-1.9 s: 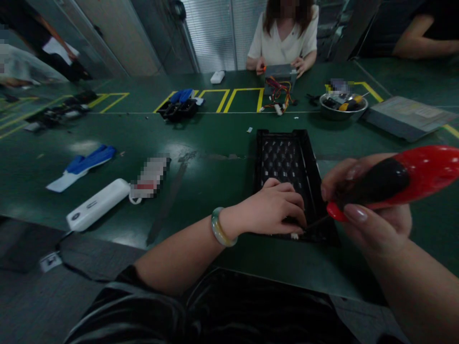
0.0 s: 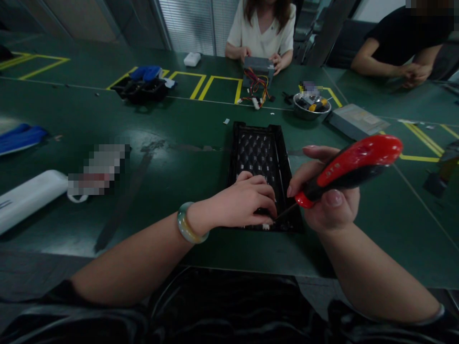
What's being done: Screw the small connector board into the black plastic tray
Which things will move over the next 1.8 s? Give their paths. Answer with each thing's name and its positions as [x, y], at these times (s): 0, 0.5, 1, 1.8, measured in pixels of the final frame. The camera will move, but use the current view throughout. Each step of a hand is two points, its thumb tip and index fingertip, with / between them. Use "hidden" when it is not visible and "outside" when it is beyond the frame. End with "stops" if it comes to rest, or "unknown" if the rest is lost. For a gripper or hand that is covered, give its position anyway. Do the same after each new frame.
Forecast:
red and black screwdriver: [335, 170] [340, 170] [352, 134] [265, 181]
left hand: [275, 223]/[273, 217] [263, 180]/[265, 179] [225, 139]/[233, 135] [237, 162]/[231, 141]

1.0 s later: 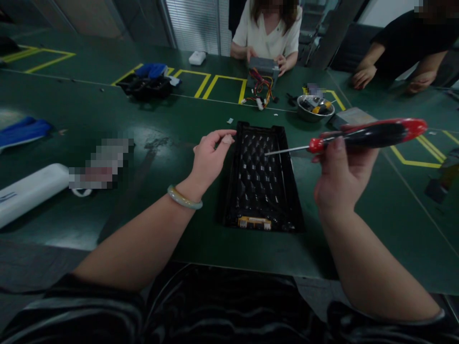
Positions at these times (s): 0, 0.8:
red and black screwdriver: [359, 137] [268, 181]
left hand: [230, 139]/[237, 134] [240, 161]/[234, 141]
right hand: [332, 142]/[350, 129] [277, 179]/[259, 177]

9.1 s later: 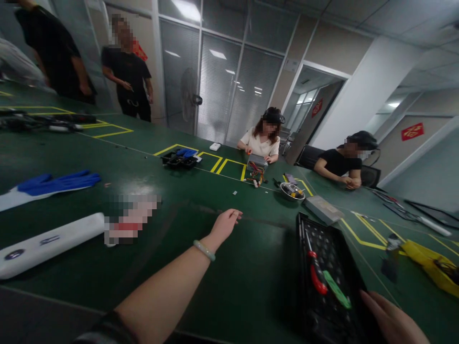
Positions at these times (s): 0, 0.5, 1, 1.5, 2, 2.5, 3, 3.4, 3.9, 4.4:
left hand: [238, 211]/[242, 215] [244, 219]/[241, 208] [239, 221]/[240, 211] stops

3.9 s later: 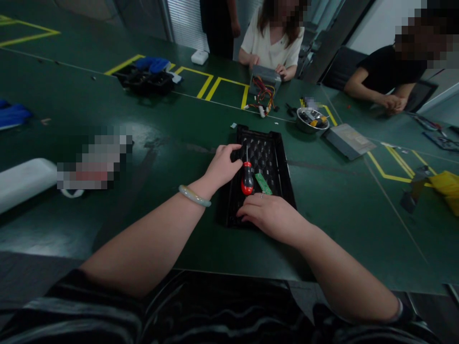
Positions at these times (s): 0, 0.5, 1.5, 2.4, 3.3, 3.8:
small connector board: [263, 183] [263, 183] [287, 166] [289, 172] [275, 171] [273, 173]
left hand: [240, 161]/[240, 147] [240, 161]/[240, 147] [255, 158]/[253, 146] [267, 175]/[266, 172] [262, 172]/[264, 165] [264, 179]/[269, 164]
right hand: [243, 217]/[239, 216] [261, 203]/[255, 199] [279, 171]/[279, 169] [281, 179]/[282, 166] [282, 176]/[278, 165] [288, 178]/[283, 169]

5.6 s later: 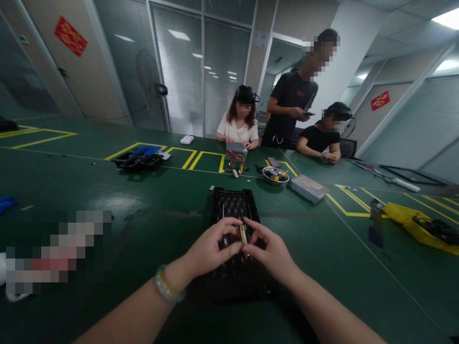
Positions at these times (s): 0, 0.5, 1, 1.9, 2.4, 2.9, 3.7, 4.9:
small connector board: [243, 234] [251, 235] [242, 233] [240, 240] [243, 237] [237, 252] [226, 293] [225, 293]
left hand: [239, 246]/[242, 224] [245, 256]/[252, 234] [239, 239]/[243, 228] [241, 247]/[241, 240] [235, 236]/[239, 221] [221, 215]/[224, 209] [222, 218]/[226, 211] [223, 219]/[227, 211]
right hand: [242, 248]/[244, 221] [245, 241]/[254, 229] [252, 232]/[250, 235] [251, 238]/[248, 237] [254, 237]/[252, 237] [248, 249]/[247, 250] [235, 285]/[234, 288] [233, 287]/[233, 289]

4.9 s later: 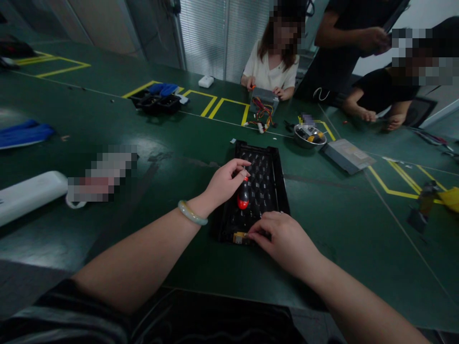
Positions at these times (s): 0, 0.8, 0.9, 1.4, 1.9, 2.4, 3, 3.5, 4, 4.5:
small screw: hidden hidden hidden hidden hidden [269, 205] [268, 202] [266, 208] [258, 209] hidden
left hand: [247, 172]/[251, 165] [247, 175]/[253, 167] [247, 175]/[253, 167] [247, 175]/[252, 167] [247, 175]/[253, 167] [253, 181]/[257, 174] [266, 206]/[265, 202] [265, 208]/[265, 207] [256, 207]/[255, 206] [251, 184]/[249, 184]
right hand: [251, 235]/[251, 236] [252, 237]/[251, 238] [251, 237]/[251, 239] [269, 212]/[265, 212] [270, 217]/[265, 215] [273, 205]/[271, 205] [271, 203]/[270, 194] [269, 207]/[269, 191] [265, 211]/[262, 194] [258, 200]/[246, 188]

